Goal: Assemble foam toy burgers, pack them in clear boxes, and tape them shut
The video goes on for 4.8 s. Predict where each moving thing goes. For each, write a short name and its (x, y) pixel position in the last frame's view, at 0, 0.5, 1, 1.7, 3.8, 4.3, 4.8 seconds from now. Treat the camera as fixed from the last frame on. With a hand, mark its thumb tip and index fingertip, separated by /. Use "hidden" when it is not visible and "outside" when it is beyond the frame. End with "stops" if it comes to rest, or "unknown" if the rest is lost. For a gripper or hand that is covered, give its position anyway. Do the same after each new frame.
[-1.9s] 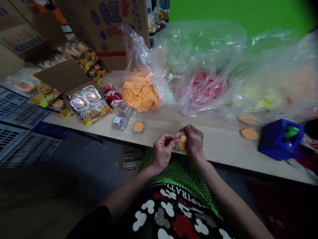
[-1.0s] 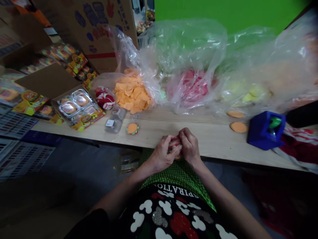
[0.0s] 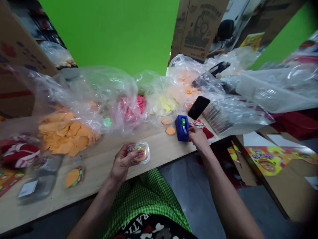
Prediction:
toy burger in clear box: (141, 153) (144, 154) (130, 153) (119, 153) hidden outside outside
toy burger in clear box: (74, 177) (74, 177) (74, 177) (74, 177) (74, 177) (76, 178) (83, 178)
left hand: (140, 150)/(136, 145) (143, 151)/(139, 147) (128, 146)/(127, 146) (114, 152)/(113, 148) unknown
right hand: (187, 133)/(187, 131) (187, 133)/(189, 134) (182, 142)/(182, 145) (125, 158)/(130, 145) (111, 171)/(112, 170) (96, 161)/(92, 160) (87, 162)/(82, 156)

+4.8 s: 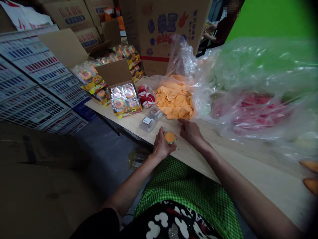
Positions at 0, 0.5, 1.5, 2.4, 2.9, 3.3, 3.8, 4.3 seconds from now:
toy burger in clear box: (170, 138) (182, 143) (210, 145) (224, 153) (217, 154) (220, 153) (268, 167) (278, 178)
right hand: (181, 130)/(177, 123) (193, 145)/(190, 139) (227, 152)/(222, 162) (231, 143)/(228, 149) (229, 144)/(223, 149) (234, 144)/(226, 148) (298, 179)/(290, 190) outside

